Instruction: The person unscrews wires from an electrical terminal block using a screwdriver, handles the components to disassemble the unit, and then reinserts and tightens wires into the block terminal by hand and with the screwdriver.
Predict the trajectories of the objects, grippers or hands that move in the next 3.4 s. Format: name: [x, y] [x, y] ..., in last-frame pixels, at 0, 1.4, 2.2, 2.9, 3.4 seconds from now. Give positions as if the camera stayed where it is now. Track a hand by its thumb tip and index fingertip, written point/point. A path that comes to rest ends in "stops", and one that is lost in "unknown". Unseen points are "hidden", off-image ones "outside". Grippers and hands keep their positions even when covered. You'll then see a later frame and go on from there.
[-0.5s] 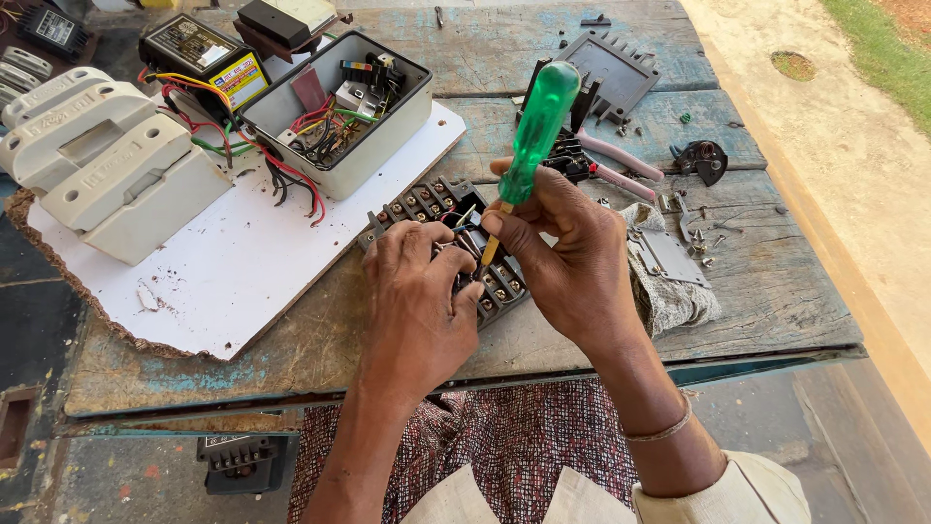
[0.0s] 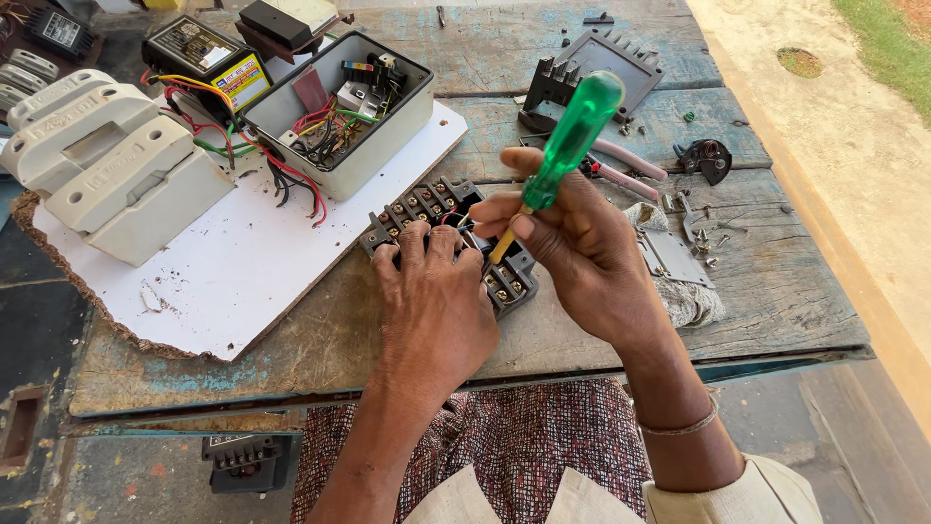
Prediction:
green-handled screwdriver: [561, 153] [506, 235] [711, 224] [712, 197] [643, 196]
grey patterned cloth rag: [681, 291] [681, 291] [696, 273] [617, 288] [617, 288]
left hand: [480, 291]/[466, 269] [499, 258]/[506, 239] [654, 267]/[668, 235] [454, 290]/[456, 255] [462, 351]/[445, 276]
right hand: [517, 220]/[512, 149] [512, 269]/[523, 247] [715, 250]/[720, 238] [704, 206]/[681, 193] [626, 204]/[615, 185]

